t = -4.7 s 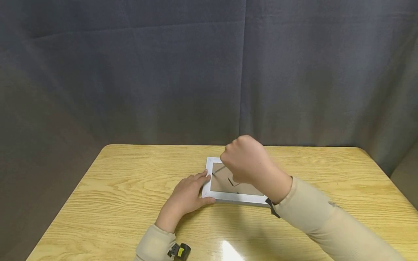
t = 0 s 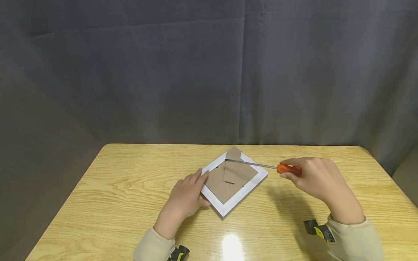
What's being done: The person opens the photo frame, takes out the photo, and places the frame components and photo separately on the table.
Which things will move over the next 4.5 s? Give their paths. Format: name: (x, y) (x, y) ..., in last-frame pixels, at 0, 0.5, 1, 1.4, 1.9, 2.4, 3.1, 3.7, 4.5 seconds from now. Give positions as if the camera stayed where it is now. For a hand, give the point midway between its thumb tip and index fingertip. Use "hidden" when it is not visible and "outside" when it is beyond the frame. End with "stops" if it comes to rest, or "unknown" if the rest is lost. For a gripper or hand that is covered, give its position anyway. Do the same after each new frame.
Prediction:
white photo frame with brown backing: (231, 180) (231, 180) (228, 180) (235, 182) (242, 184) (242, 184) (240, 180) stops
orange-handled screwdriver: (273, 167) (273, 168) (272, 169) (272, 168) (273, 168) (275, 174) (274, 178) (271, 178) (258, 171)
left hand: (210, 184) (207, 185) (207, 193) (213, 199) (220, 201) (225, 193) stops
right hand: (278, 168) (277, 169) (276, 169) (277, 169) (277, 169) (279, 173) (279, 176) (274, 177) (273, 170)

